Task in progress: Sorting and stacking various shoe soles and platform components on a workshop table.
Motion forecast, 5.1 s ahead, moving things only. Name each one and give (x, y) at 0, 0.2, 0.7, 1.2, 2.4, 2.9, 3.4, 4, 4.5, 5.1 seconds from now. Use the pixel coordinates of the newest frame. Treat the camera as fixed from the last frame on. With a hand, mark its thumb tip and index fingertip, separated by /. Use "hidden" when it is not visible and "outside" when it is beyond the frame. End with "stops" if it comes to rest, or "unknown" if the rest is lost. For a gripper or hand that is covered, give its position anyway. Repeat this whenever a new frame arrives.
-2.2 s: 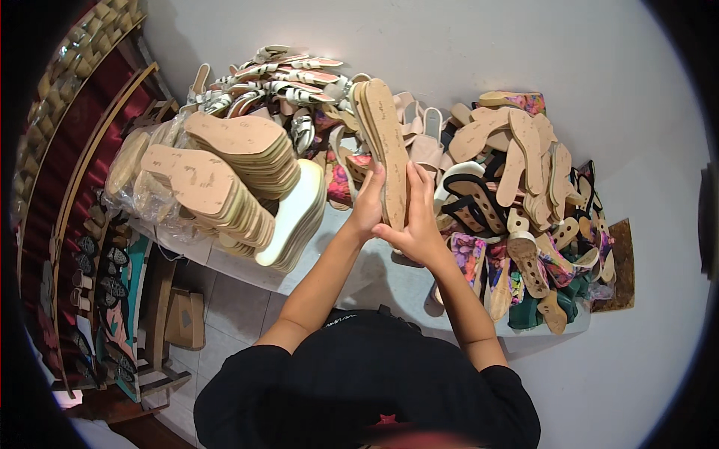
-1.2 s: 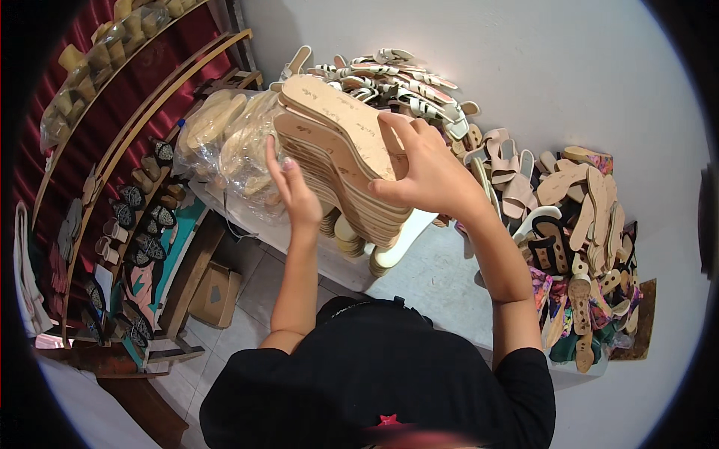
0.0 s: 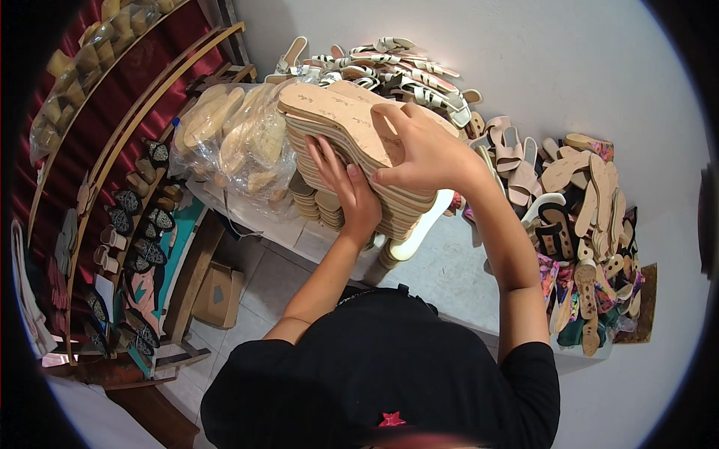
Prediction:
small stack of tan insoles: (346, 132) (346, 132) (352, 123) (356, 131) (356, 132) (357, 133) (397, 95) (439, 97) (365, 107) (254, 133)
left hand: (353, 164)/(318, 135) (354, 165)/(320, 135) (353, 174)/(316, 139) (366, 176)/(329, 140) (368, 176)/(332, 139) (360, 178)/(334, 139) (348, 168)/(333, 136) (381, 175)/(380, 155) (305, 131)/(262, 82) (223, 129)/(238, 103)
right hand: (383, 176)/(384, 112) (382, 177)/(382, 114) (378, 174)/(389, 112) (376, 188)/(390, 122) (385, 189)/(396, 121) (390, 188)/(397, 120) (431, 162)/(443, 90) (460, 158)/(473, 104) (453, 149)/(412, 72) (402, 107)/(399, 79)

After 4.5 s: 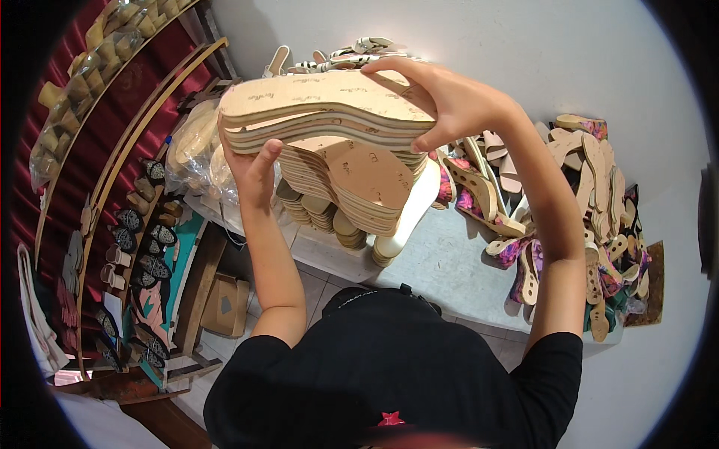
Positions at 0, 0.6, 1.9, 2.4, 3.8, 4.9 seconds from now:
small stack of tan insoles: (328, 110) (232, 145) (263, 128) (300, 123) (306, 131) (301, 133)
left hand: (273, 140)/(234, 98) (202, 145)/(217, 120) (289, 109)/(276, 89) (304, 161)/(249, 124) (313, 163)/(268, 144) (305, 161)/(258, 142)
right hand: (420, 140)/(371, 69) (365, 105)/(363, 78) (330, 149)/(297, 92) (363, 108)/(307, 80) (370, 118)/(305, 95) (360, 124)/(295, 98)

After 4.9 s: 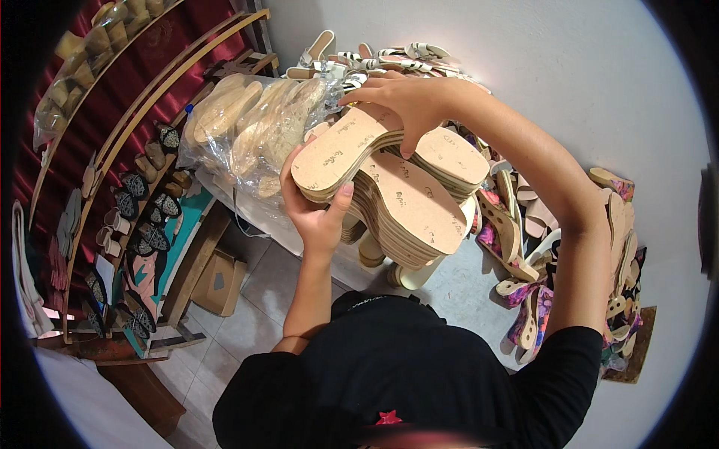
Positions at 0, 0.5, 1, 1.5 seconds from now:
small stack of tan insoles: (348, 146) (346, 150) (343, 150) (399, 143)
left hand: (350, 183)/(298, 147) (357, 184)/(299, 147) (363, 189)/(298, 141) (365, 187)/(299, 133)
right hand: (413, 147)/(345, 100) (398, 151)/(346, 116) (391, 149)/(357, 124) (394, 160)/(403, 131)

